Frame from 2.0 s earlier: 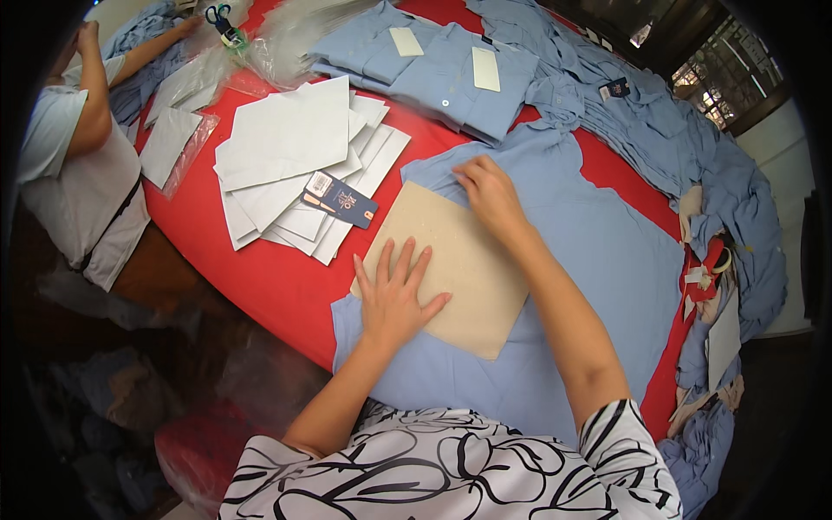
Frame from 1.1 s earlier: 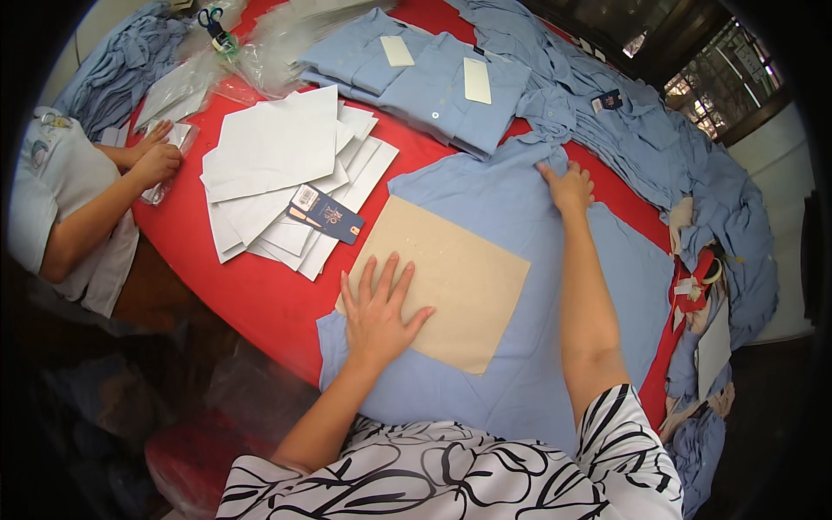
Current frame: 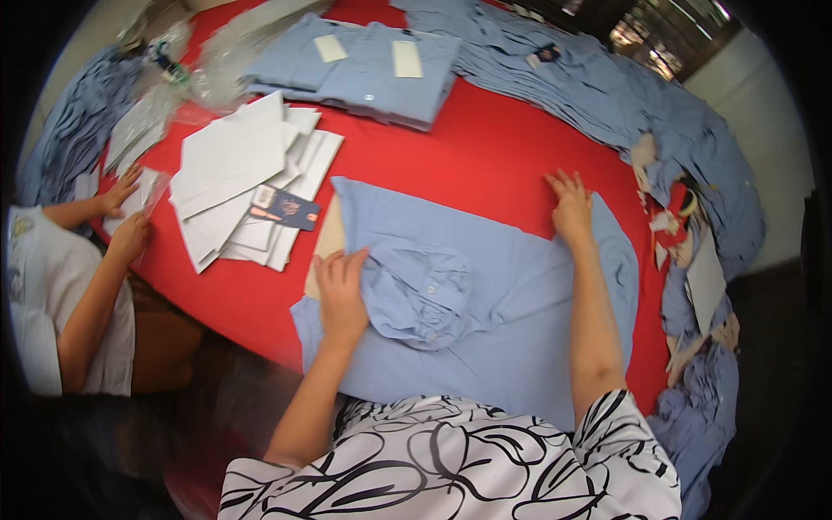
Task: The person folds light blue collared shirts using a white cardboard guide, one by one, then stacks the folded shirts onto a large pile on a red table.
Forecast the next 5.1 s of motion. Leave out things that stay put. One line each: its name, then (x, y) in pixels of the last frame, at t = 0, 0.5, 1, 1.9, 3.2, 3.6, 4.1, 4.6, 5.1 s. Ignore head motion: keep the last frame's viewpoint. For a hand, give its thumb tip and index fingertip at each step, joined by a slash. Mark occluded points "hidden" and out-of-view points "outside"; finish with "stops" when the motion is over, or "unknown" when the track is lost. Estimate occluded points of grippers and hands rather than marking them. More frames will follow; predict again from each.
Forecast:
light blue collared shirt: (474, 305) (502, 318) (489, 326) (493, 324) (473, 333) (476, 339) (475, 349) (468, 322) (467, 318)
left hand: (353, 283)/(360, 251) (351, 279)/(352, 283) (346, 273)/(340, 279) (349, 270)/(347, 273) (373, 294)/(363, 272) (371, 293)/(362, 275) (363, 288)/(363, 271) (363, 281)/(355, 265) (355, 228)/(361, 255)
right hand: (562, 200)/(550, 174) (641, 350)/(644, 340) (631, 282)/(645, 279) (641, 278)/(652, 270) (543, 347)/(550, 340) (538, 348)/(540, 328) (531, 356)/(541, 332) (428, 423)/(441, 414) (519, 246)/(482, 238)

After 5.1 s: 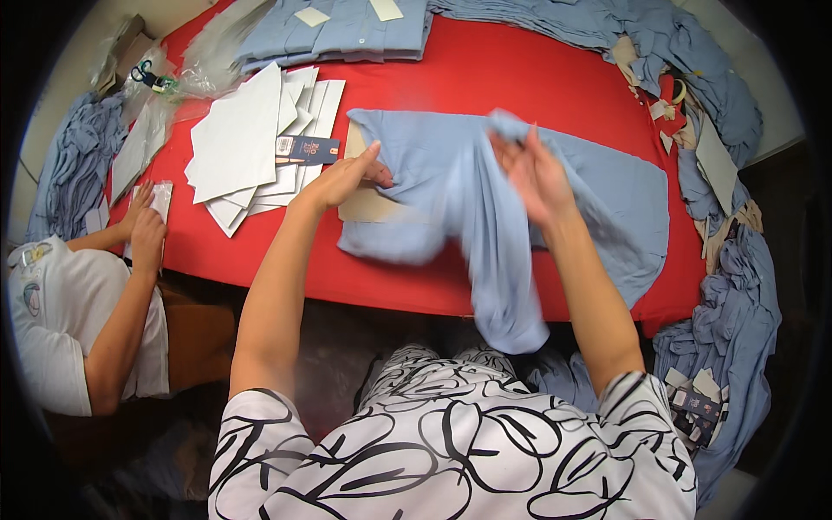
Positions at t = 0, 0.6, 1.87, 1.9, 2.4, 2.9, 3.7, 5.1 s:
light blue collared shirt: (501, 208) (522, 188) (485, 170) (482, 171) (478, 170) (498, 159) (513, 171) (529, 193)
left hand: (376, 147)/(386, 179) (362, 180)/(369, 163) (364, 150)/(349, 143) (363, 150)/(349, 142) (322, 216)/(319, 221) (394, 157)/(380, 128) (398, 158)/(385, 118) (540, 204)/(541, 171)
right hand: (530, 128)/(495, 128) (593, 305)/(606, 296) (536, 170)/(532, 139) (481, 181)/(468, 144) unknown

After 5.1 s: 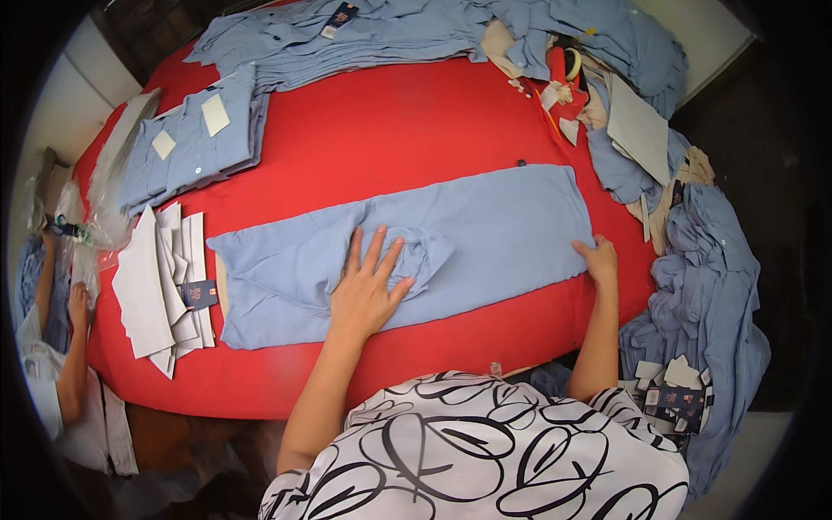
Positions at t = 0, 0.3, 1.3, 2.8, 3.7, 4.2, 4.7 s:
light blue collared shirt: (410, 257) (385, 263) (352, 269) (322, 283) (291, 276) (372, 266) (372, 267)
cardboard folding guide: (221, 282) (221, 282) (221, 282) (221, 282) (275, 302) (309, 313) hidden
left hand: (410, 282)/(401, 245) (395, 279)/(386, 249) (433, 248)/(430, 230) (414, 245)/(400, 225) (242, 302)/(233, 308) (348, 321)/(343, 326) (312, 301)/(299, 301)
right hand: (579, 242)/(592, 236) (538, 230)/(538, 213) (453, 245)/(461, 219) (450, 310)/(434, 304) (351, 284)/(347, 236) (357, 214)/(363, 175) (360, 229)/(374, 183)

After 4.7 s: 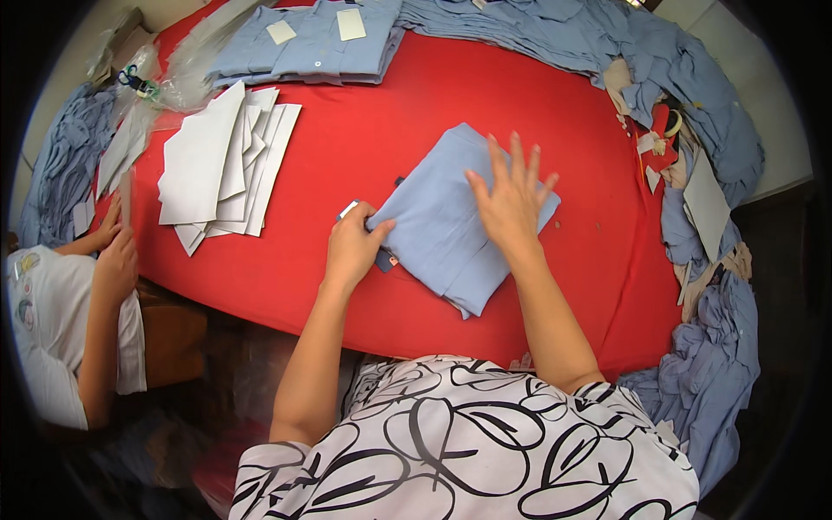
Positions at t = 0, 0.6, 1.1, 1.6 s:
light blue collared shirt: (462, 218) (468, 222) (459, 228) (483, 230)
left hand: (390, 225)/(374, 221) (385, 237)/(373, 224) (392, 254)/(395, 218) (436, 116)/(425, 127)
right hand: (470, 178)/(498, 144) (469, 316)/(475, 296) (495, 318)/(486, 304) (583, 158)/(566, 144)

